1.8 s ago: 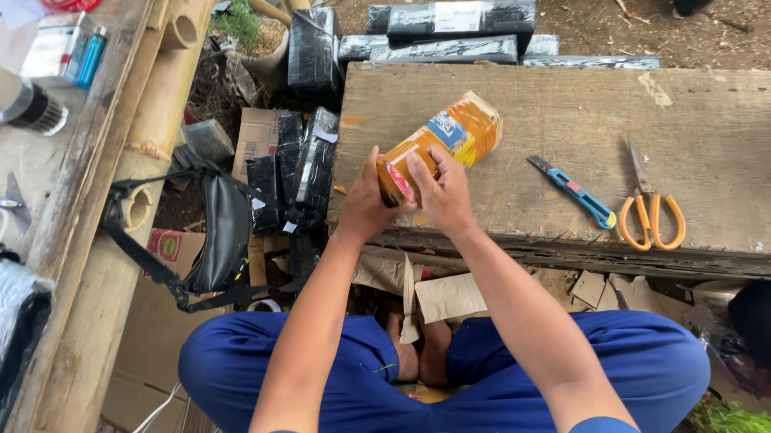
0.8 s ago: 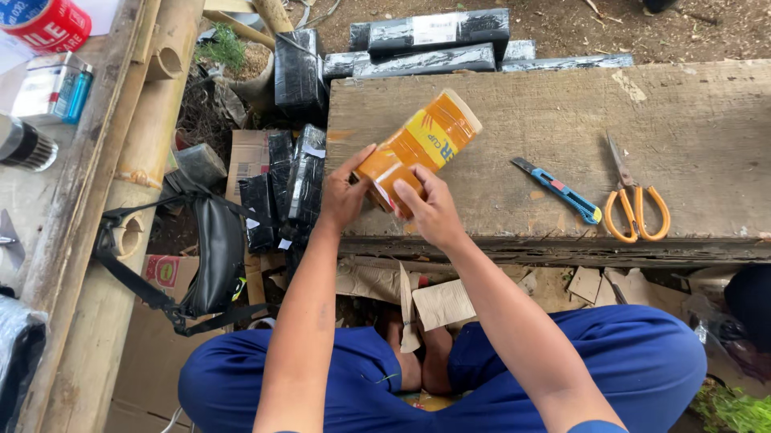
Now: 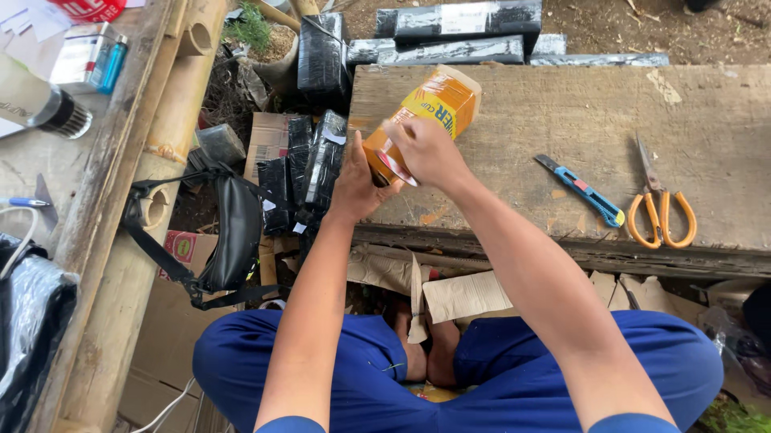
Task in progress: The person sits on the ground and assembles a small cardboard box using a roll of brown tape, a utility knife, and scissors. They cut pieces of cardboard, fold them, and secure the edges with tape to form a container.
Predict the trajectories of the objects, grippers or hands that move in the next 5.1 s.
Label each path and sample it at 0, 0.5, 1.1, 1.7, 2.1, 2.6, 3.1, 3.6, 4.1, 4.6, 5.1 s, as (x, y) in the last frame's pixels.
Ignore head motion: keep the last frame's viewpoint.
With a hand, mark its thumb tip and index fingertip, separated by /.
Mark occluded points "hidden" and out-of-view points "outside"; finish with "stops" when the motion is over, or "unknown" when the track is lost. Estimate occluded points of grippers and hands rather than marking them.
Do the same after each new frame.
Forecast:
orange taped cardboard box: (426, 120) (429, 128) (433, 127) (431, 134) (431, 134) (431, 134) (431, 132) (425, 136) (435, 125) (436, 161) (423, 252)
roll of brown tape: (400, 161) (428, 203) (434, 214) (437, 211) (440, 213) (443, 213) (447, 339) (415, 258) (585, 193) stops
blue utility knife: (583, 190) (583, 190) (583, 190) (579, 188) (505, 140) (530, 159) stops
left hand: (420, 177)/(356, 110) (414, 181)/(380, 109) (400, 189)/(424, 150) (461, 219)/(406, 163) (466, 219)/(406, 163) (466, 221)/(445, 189) (456, 359)/(469, 325) (440, 290)/(406, 221) (429, 174)/(386, 108) (459, 255)/(424, 207) (441, 316)/(365, 257)
right hand: (388, 125)/(399, 153) (425, 179)/(426, 198) (436, 198)/(436, 208) (559, 171)/(565, 155) (468, 169)/(452, 168) (446, 167)/(451, 129) (408, 195)/(383, 145) (442, 227)/(443, 228) (570, 220)/(581, 190) (433, 172)/(488, 151) (428, 278)/(458, 204)

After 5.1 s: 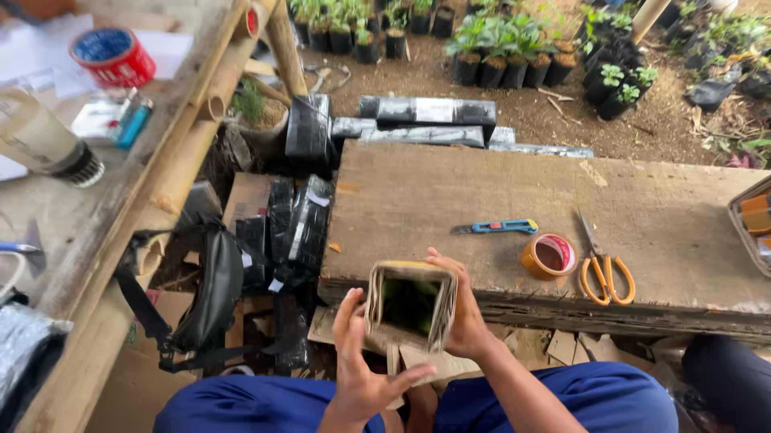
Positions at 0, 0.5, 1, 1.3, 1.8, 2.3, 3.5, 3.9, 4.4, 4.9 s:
orange taped cardboard box: (411, 306) (442, 291) (418, 254) (414, 262) (415, 260) (404, 217) stops
orange-handled scissors: (601, 259) (601, 259) (601, 259) (601, 259) (601, 259) (601, 259) (601, 259) (601, 259) (601, 259) (623, 267)
ribbed cardboard strip: (446, 367) (446, 367) (446, 367) (446, 367) (446, 367) (451, 355) (352, 355) (357, 349) (345, 331) (345, 331)
long wide cardboard strip: (352, 323) (352, 323) (352, 323) (352, 323) (352, 323) (352, 323) (399, 328) (452, 361) (412, 370) (368, 363)
left hand: (429, 369)/(357, 309) (465, 353)/(454, 331) (449, 293)/(436, 289) (380, 229)/(392, 202) (378, 238)/(395, 237) (364, 204)/(369, 189) (323, 305)/(299, 317) (347, 314)/(326, 311) (400, 355)/(400, 343) (304, 364)/(311, 342)
right hand: (412, 334)/(440, 262) (441, 306)/(462, 257) (416, 280)/(437, 226) (413, 313)/(428, 228) (447, 222)/(420, 225) (427, 372)/(418, 332) (450, 341)/(451, 339) (528, 358)/(509, 351) (579, 248)/(575, 236) (593, 270)/(608, 275)

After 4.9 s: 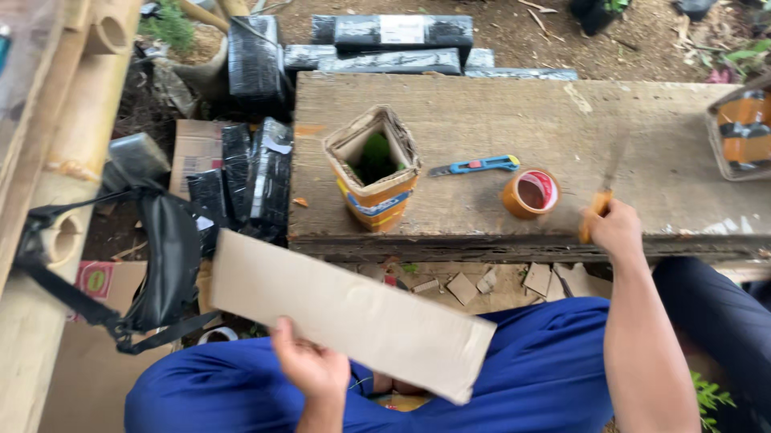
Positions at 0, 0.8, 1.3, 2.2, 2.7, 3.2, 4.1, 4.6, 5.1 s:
orange-handled scissors: (602, 198) (600, 211) (649, 344) (437, 352) (436, 373) (421, 399) (456, 333) (450, 344) (435, 353)
long wide cardboard strip: (349, 315) (469, 260) (468, 233) (447, 239) (429, 260) (419, 307) (403, 286) stops
small square cardboard piece: hidden hidden hidden hidden hidden hidden (395, 333) (361, 288) (377, 317)
left hand: (282, 326)/(287, 302) (391, 331)/(403, 325) (389, 310)/(407, 304) (377, 315)/(397, 309) (368, 317)/(372, 311) (367, 359)/(373, 355) (374, 331)/(377, 325) (350, 301)/(362, 287) (370, 322)/(379, 321)
right hand: (573, 204)/(586, 207) (563, 231)/(572, 221) (653, 378)/(611, 324) (433, 364)/(451, 366) (429, 388)/(451, 389) (415, 406)/(423, 414) (427, 353)/(437, 348) (443, 355)/(440, 349) (426, 366)/(438, 360)

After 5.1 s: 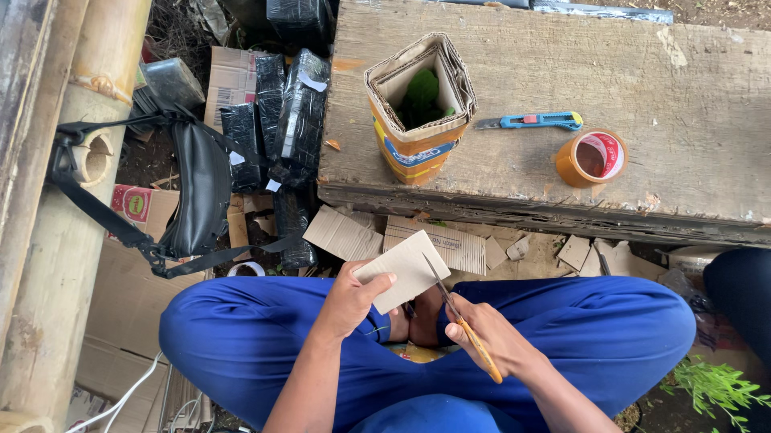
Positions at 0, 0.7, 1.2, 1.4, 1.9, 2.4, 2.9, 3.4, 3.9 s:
small square cardboard piece: (401, 272) (413, 297) (403, 282) (402, 283) (404, 291) (410, 291) (410, 300) (412, 300) (412, 292)
left hand: (393, 277)/(403, 276) (422, 290)/(426, 293) (404, 274)/(416, 276) (405, 274)/(416, 277) (410, 285)/(421, 288) (418, 294)/(415, 285) (415, 305)/(414, 297) (416, 305)/(414, 298) (411, 297)/(405, 271)
right hand: (447, 327)/(458, 322) (441, 327)/(459, 332) (449, 342)/(457, 328) (443, 342)/(457, 324) (441, 346)/(462, 336) (456, 338)/(461, 332) (449, 343)/(467, 327) (452, 344)/(465, 329) (455, 336)/(467, 333)

